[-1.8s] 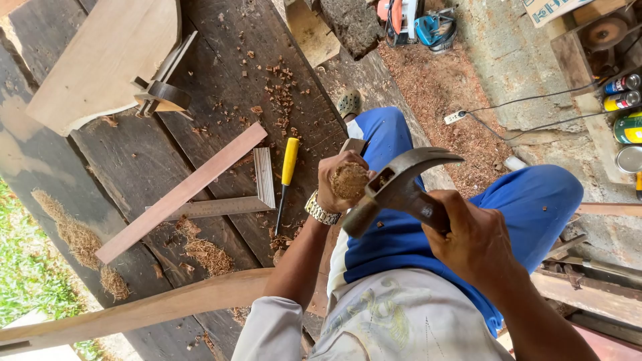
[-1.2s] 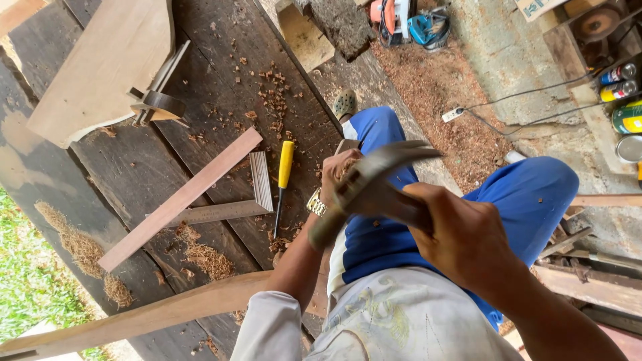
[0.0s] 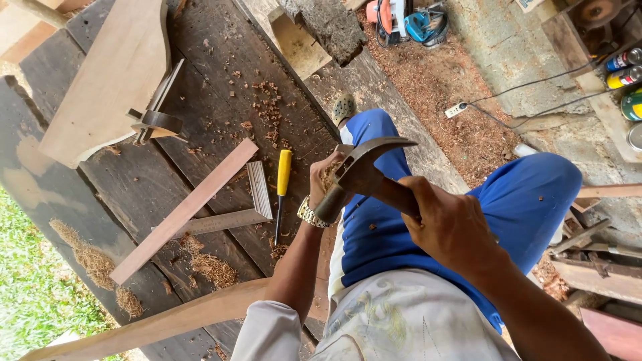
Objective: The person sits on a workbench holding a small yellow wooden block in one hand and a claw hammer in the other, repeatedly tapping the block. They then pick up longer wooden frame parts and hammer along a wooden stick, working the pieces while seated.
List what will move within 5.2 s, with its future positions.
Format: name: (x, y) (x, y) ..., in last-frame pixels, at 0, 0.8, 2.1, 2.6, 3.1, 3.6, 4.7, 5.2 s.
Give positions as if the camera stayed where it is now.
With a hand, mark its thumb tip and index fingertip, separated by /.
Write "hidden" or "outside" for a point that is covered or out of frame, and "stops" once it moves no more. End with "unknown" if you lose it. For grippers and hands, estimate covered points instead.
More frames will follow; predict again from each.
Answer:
claw hammer: (379, 186) (374, 188) (468, 190) (469, 188) (468, 189) (471, 192) (444, 183) (362, 172)
yellow-handled narrow chisel: (282, 189) (282, 189) (284, 170) (319, 144) (326, 154) (337, 103) (331, 165) (337, 175)
wide chisel with wooden handle: (332, 175) (338, 182) (243, 207) stops
left hand: (361, 179)/(347, 173) (366, 189)/(355, 178) (278, 183)/(271, 164) (342, 138)/(335, 137) (352, 145)/(336, 154) (356, 99)/(351, 110) (357, 154)/(339, 165) (355, 175)/(353, 168)
right hand: (402, 207)/(406, 184) (401, 214)/(404, 194) (448, 213)/(469, 199) (446, 209)/(468, 198) (443, 207)/(463, 198) (447, 209)/(469, 199) (431, 212)/(455, 182) (380, 200)/(376, 158)

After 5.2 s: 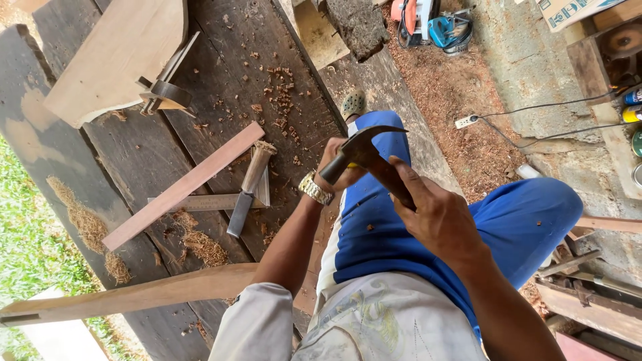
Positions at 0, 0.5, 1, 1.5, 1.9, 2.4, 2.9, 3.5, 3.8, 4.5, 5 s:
claw hammer: (379, 167) (430, 167) (467, 180) (461, 162) (463, 127) (493, 134) (466, 110) (447, 78) (455, 84) (469, 87) (430, 95)
yellow-handled narrow chisel: (351, 165) (358, 126) (357, 83) (366, 122) (366, 91) (366, 92) (365, 110) (372, 128) (369, 96) (379, 113) (384, 103)
left hand: (370, 168)/(369, 161) (378, 128)/(370, 128) (370, 74)/(370, 91) (389, 119)/(375, 123) (387, 92)/(380, 96) (385, 88)/(382, 94) (391, 112)/(376, 114) (397, 124)/(382, 119) (389, 96)/(382, 94) (403, 121)/(387, 122) (405, 111)/(393, 106)
right hand: (394, 198)/(397, 154) (422, 194)/(442, 157) (452, 206)/(479, 172) (444, 188)/(472, 151) (444, 160)/(477, 117) (462, 168)/(498, 134) (450, 146)/(481, 112) (433, 114)/(458, 72) (441, 118)/(470, 73) (451, 120)/(484, 78) (424, 127)/(436, 86)

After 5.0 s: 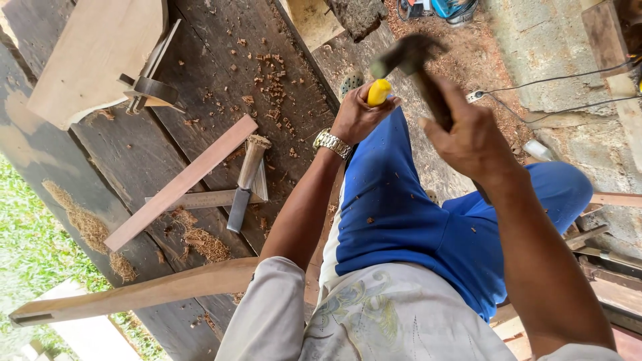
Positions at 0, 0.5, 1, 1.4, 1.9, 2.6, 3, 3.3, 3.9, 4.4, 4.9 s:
claw hammer: (426, 88) (409, 103) (456, 71) (432, 90) (438, 84) (409, 101) (457, 60) (433, 75) (429, 77) (402, 92) (434, 67)
yellow-handled narrow chisel: (378, 94) (374, 103) (373, 102) (375, 99) (376, 102) (375, 106) (371, 89) (373, 91) (375, 85) (360, 89) (349, 96)
left hand: (400, 103)/(388, 98) (393, 105)/(387, 93) (396, 113)/(386, 105) (395, 109)/(385, 106) (397, 109)/(386, 105) (393, 109)/(387, 101) (388, 102)/(382, 94) (390, 96)/(381, 92) (393, 92)/(385, 90) (382, 92)/(376, 86) (374, 95)/(361, 98)
right hand: (421, 123)/(433, 78) (425, 133)/(418, 87) (441, 106)/(466, 55) (431, 124)/(439, 72) (438, 118)/(448, 66) (425, 135)/(418, 86) (450, 93)/(464, 42) (431, 108)/(440, 56) (428, 106)/(432, 59) (413, 120)/(407, 81) (431, 103)/(438, 52)

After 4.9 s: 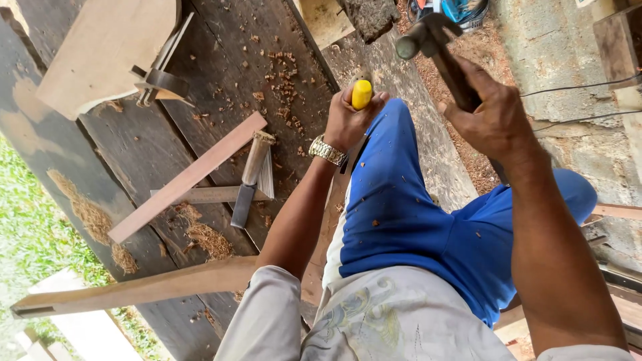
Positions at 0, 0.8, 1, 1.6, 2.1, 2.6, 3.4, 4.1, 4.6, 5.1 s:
claw hammer: (449, 70) (439, 68) (415, 92) (431, 65) (413, 96) (472, 109) (392, 178) (380, 186) (417, 185) (434, 219)
yellow-handled narrow chisel: (361, 96) (371, 90) (370, 92) (375, 84) (371, 97) (357, 121) (351, 169) (337, 206) (327, 235) (335, 231)
left hand: (387, 96)/(373, 98) (392, 93)/(379, 98) (392, 101)/(384, 103) (396, 91)/(384, 96) (391, 99)/(388, 99) (387, 128)/(367, 132) (371, 167)/(369, 157) (364, 175)/(366, 168) (355, 230)/(343, 226) (350, 239)/(352, 211)
right hand: (445, 106)/(455, 55) (439, 93)/(442, 49) (429, 119)/(420, 76) (436, 97)/(430, 52) (429, 121)/(416, 81) (456, 142)/(480, 130) (413, 201)/(424, 181) (395, 208)/(406, 194) (422, 208)/(436, 192) (426, 240)/(449, 231)

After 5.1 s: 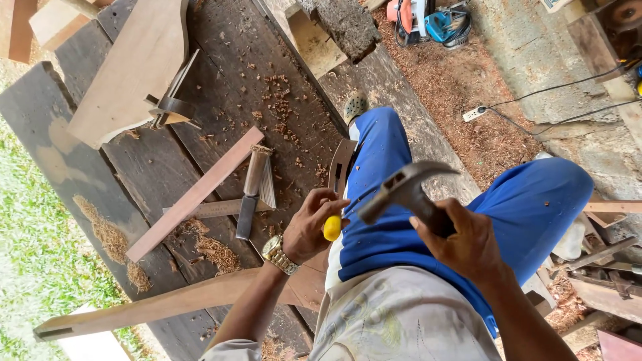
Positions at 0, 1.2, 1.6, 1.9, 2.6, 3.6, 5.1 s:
claw hammer: (421, 204) (371, 263) (370, 272) (375, 274) (373, 265) (368, 281) (360, 274)
yellow-handled narrow chisel: (332, 225) (338, 252) (341, 251) (345, 237) (339, 239) (333, 241) (333, 236)
left hand: (347, 232)/(346, 204) (350, 246)/(352, 243) (350, 248)/(355, 241) (354, 231)/(356, 226) (348, 230)/(353, 226) (340, 232)/(344, 228) (344, 239)/(346, 231)
right hand: (416, 224)/(436, 213) (378, 256)/(379, 255) (369, 264)/(376, 262) (373, 263)/(389, 261) (380, 264)/(382, 258) (374, 270)/(371, 266) (361, 265)/(369, 264)

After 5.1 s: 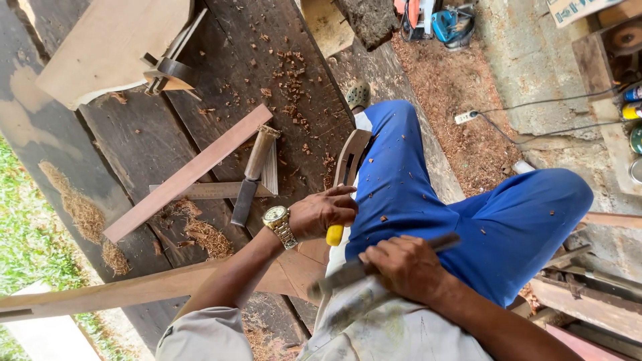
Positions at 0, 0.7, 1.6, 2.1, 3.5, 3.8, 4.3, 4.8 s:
claw hammer: (365, 268) (365, 291) (368, 282) (366, 246) (389, 224) (459, 189) (438, 189) (415, 240)
yellow-handled narrow chisel: (336, 229) (336, 233) (332, 231) (331, 224) (332, 166) (341, 145) (344, 153) (359, 182)
left hand: (347, 232)/(350, 224) (342, 232)/(347, 224) (340, 227)/(347, 219) (342, 219)/(349, 215) (364, 162)/(361, 151) (374, 141)/(361, 144) (376, 147)/(359, 153) (385, 176)/(369, 176)
right hand: (366, 259)/(375, 258) (360, 274)/(367, 273) (366, 269)/(368, 265) (378, 241)/(382, 241) (388, 235)/(398, 221) (439, 201)/(468, 191) (424, 206)/(449, 193) (395, 229)/(409, 225)

